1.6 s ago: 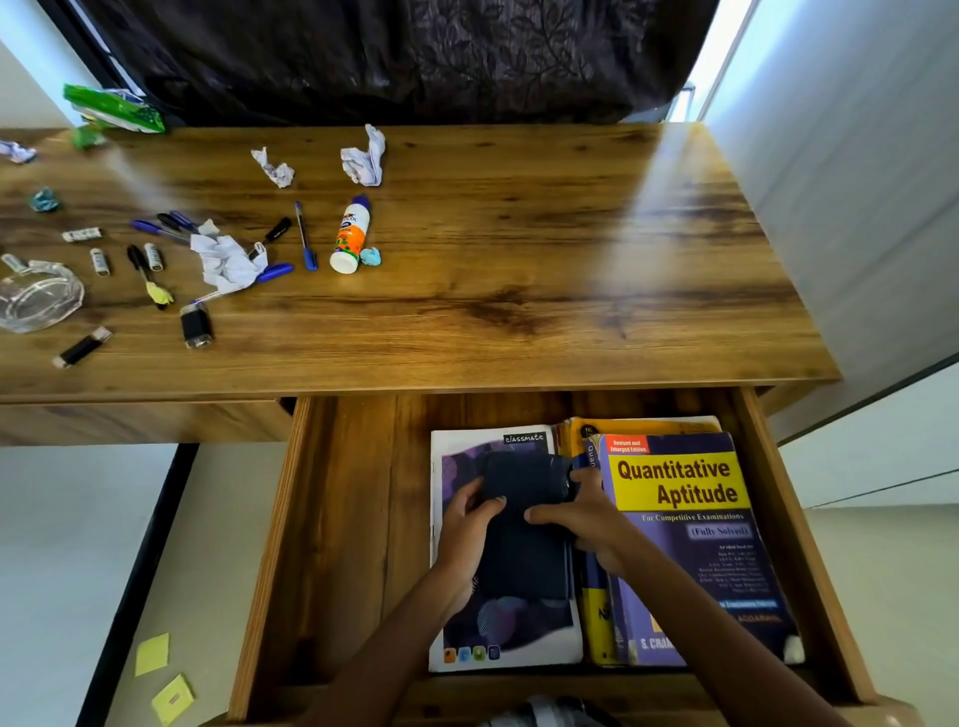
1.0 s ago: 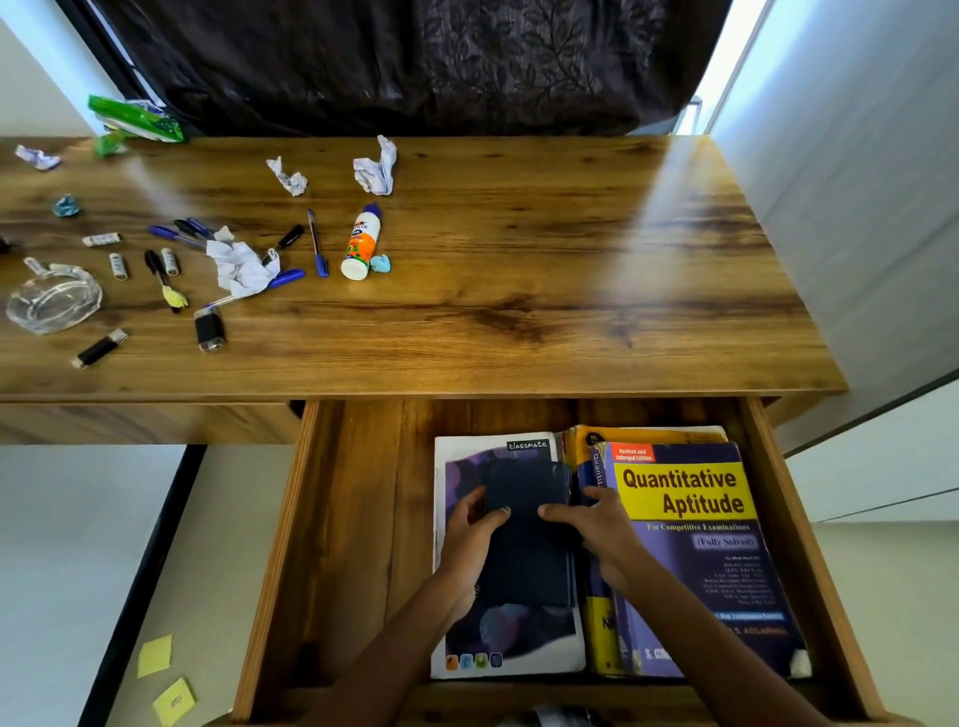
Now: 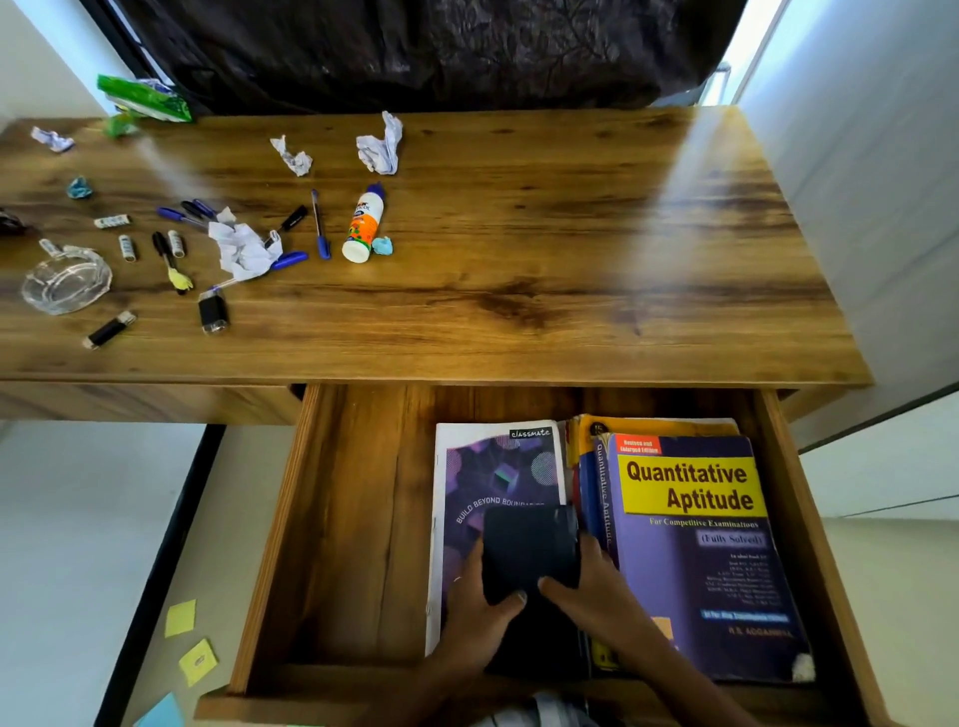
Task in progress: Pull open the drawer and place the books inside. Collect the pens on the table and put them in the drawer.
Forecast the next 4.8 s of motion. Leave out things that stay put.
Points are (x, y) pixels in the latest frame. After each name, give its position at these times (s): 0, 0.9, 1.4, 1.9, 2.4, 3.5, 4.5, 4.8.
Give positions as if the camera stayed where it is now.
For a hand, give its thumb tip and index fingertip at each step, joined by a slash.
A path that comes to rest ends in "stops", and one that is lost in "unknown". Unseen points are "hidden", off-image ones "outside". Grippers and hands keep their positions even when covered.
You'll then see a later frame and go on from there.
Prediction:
left hand: (523, 594)/(492, 530) (428, 554)/(424, 502) (189, 485)/(193, 435) (170, 434)/(176, 384) (153, 318)/(151, 272) (184, 230)/(202, 215) (175, 209)/(195, 208) (156, 200)/(193, 202)
right hand: (535, 581)/(565, 534) (430, 524)/(439, 473) (210, 454)/(223, 408) (226, 420)/(236, 383) (212, 294)/(226, 263) (259, 251)/(262, 229) (293, 245)/(313, 217) (286, 246)/(297, 221)

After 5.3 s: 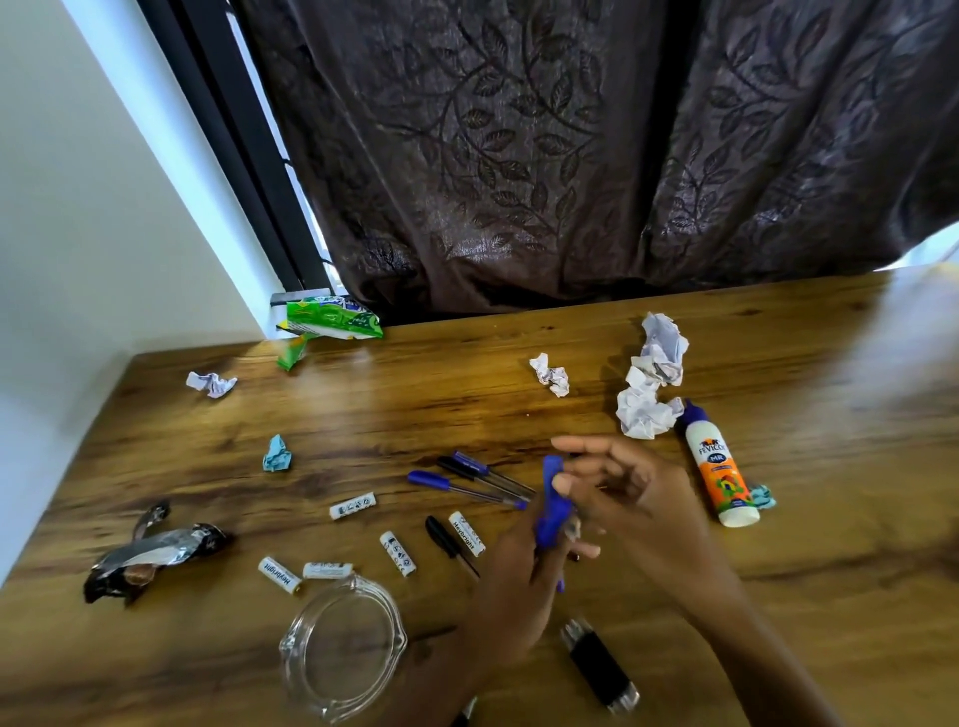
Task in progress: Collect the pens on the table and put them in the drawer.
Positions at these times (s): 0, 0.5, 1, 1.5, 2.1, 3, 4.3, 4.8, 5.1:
bunch of blue and black pens: (553, 517) (447, 555) (455, 546) (419, 547) (437, 544) (440, 551) (369, 580) (413, 658) outside
left hand: (574, 520)/(584, 504) (452, 504)/(471, 486) (451, 494)/(479, 480) (425, 513)/(436, 480) (449, 513)/(454, 484) (461, 524)/(462, 498) (378, 552)/(384, 525) (431, 669)/(448, 636) outside
right hand: (555, 482)/(551, 441) (538, 494)/(520, 460) (489, 528)/(484, 511) (502, 500)/(481, 471) (540, 484)/(533, 464) (518, 456)/(503, 436) (452, 543)/(445, 514) (436, 664)/(424, 637) outside

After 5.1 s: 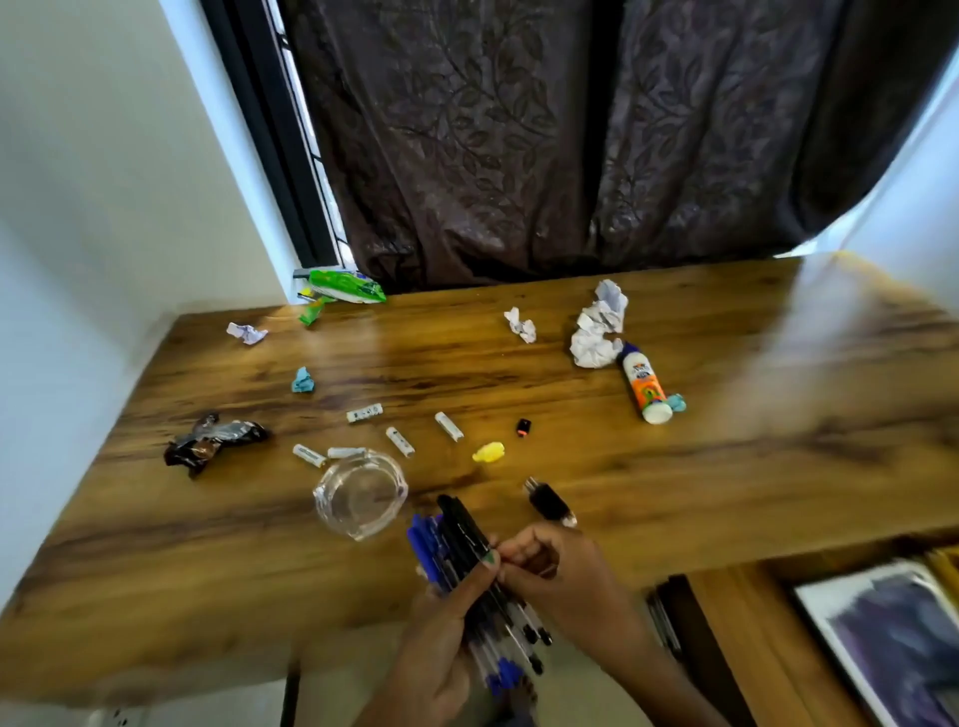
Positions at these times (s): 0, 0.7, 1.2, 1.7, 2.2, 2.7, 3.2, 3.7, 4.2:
bunch of blue and black pens: (475, 589) outside outside outside outside outside outside outside outside
left hand: (506, 573)/(509, 554) outside outside outside outside outside outside outside outside
right hand: (495, 571)/(495, 565) outside outside outside outside outside outside outside outside

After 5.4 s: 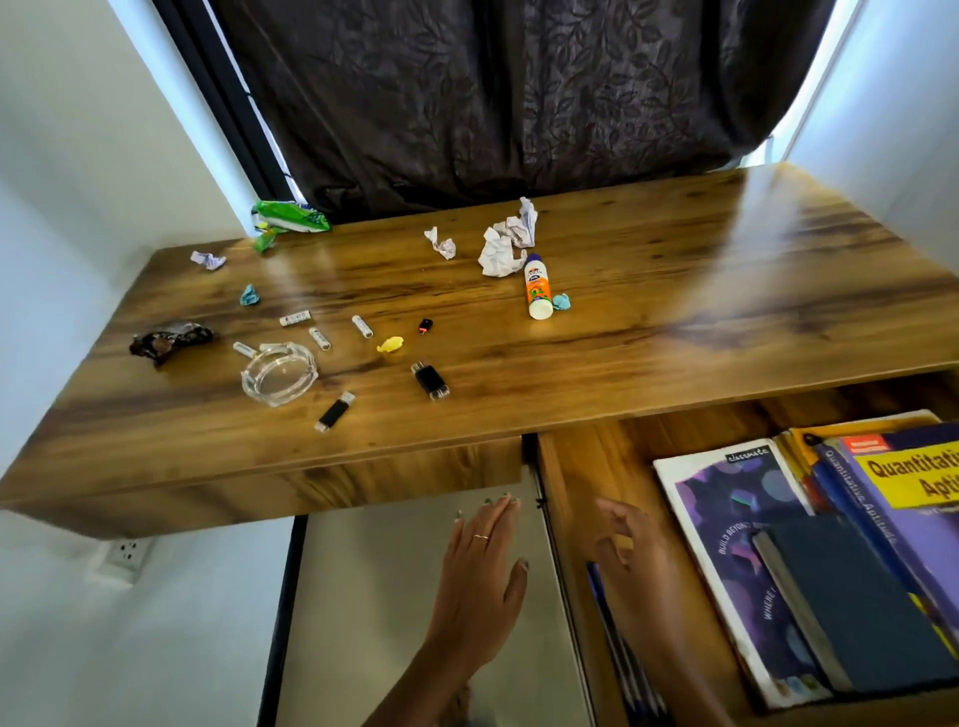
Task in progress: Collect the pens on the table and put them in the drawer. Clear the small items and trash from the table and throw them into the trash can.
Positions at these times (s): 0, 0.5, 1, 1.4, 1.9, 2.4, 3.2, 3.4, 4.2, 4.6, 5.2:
wooden drawer: (764, 562) (764, 562) (764, 562) (764, 562) (764, 562) (764, 562) (764, 562) (764, 562) (774, 530) (757, 476) (745, 450)
white and orange glue bottle: (538, 288) (538, 288) (538, 288) (528, 269) (539, 279) (685, 547) (681, 646) (681, 646) (681, 646) (681, 646) hidden
left hand: (522, 554)/(516, 494) (428, 507)/(424, 446) (430, 424)/(418, 374) (442, 394)/(434, 355) (443, 398)/(433, 359) (447, 405)/(435, 365) (448, 407)/(438, 368) stops
right hand: (604, 534)/(598, 497) (491, 497)/(489, 462) (506, 331)/(528, 303) (519, 285)/(544, 262) (529, 294)/(563, 268) (667, 567)/(713, 534) (680, 681)/(723, 640) outside (617, 617)/(733, 607) (576, 508)/(676, 490) (539, 431)/(644, 408)

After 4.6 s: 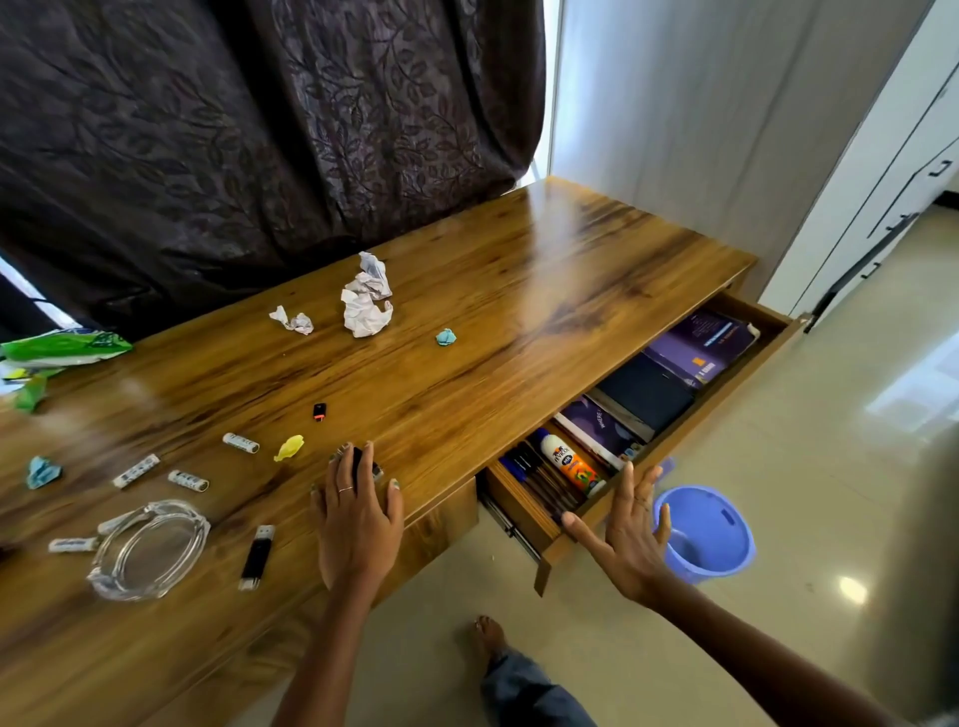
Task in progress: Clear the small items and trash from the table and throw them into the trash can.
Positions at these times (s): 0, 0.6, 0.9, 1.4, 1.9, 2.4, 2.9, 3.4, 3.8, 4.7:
wooden drawer: (637, 420) (611, 398) (612, 392) hidden hidden hidden hidden hidden hidden hidden
handful of white batteries: (183, 480) (183, 480) (183, 480) (183, 480) (183, 480) (183, 480) (131, 534) (88, 563) (88, 543) (32, 566)
left hand: (391, 485)/(363, 447) (388, 483)/(364, 445) (387, 483)/(362, 447) (357, 469)/(324, 452) (332, 472)/(308, 446) (152, 507)/(129, 482) (72, 501)/(129, 480) (46, 519)/(80, 494) (28, 506)/(72, 483) outside/(16, 523)
right hand: (566, 516)/(627, 457) (491, 464)/(564, 402) (492, 465)/(567, 397) (367, 450)/(371, 385) (334, 446)/(324, 417) (217, 441)/(211, 426) (71, 511)/(53, 493) (175, 483)/(179, 468) (50, 476)/(52, 473) (80, 518)/(91, 508)

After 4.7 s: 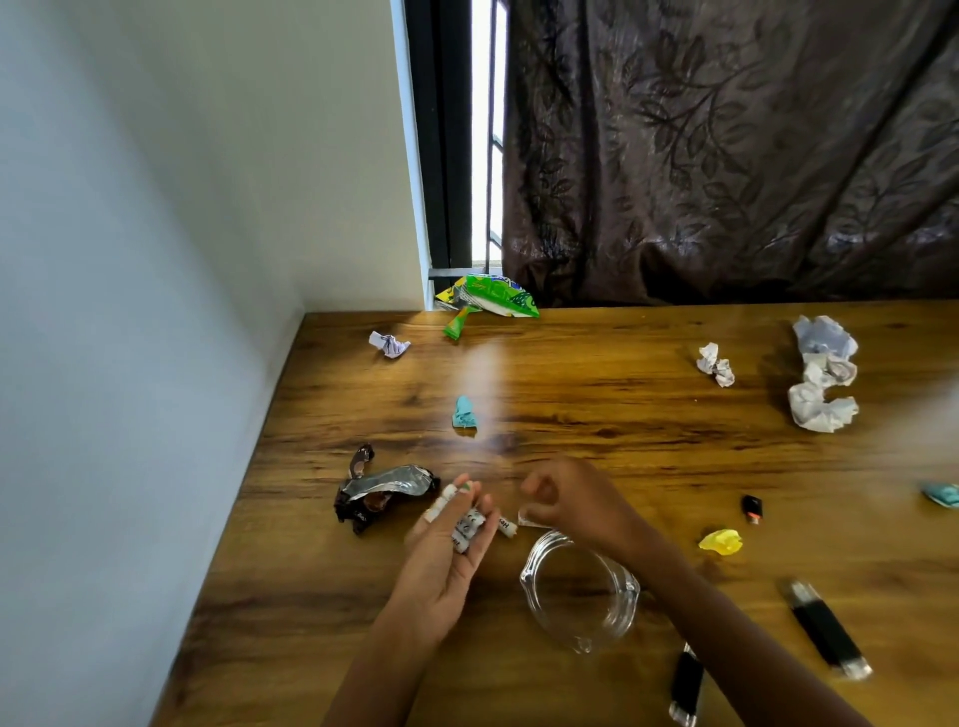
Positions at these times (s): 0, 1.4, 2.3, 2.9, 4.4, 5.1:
handful of white batteries: (458, 519) (541, 570) (550, 587) (572, 580) (602, 593) (602, 593)
left hand: (477, 495)/(479, 482) (561, 552)/(559, 548) (552, 566)/(562, 567) (551, 548)/(580, 556) (610, 642)/(598, 540) (649, 703)/(630, 601)
right hand: (520, 505)/(524, 495) (571, 529)/(564, 509) (611, 580)/(573, 581) (586, 562)/(555, 527) (613, 579)/(596, 556) outside

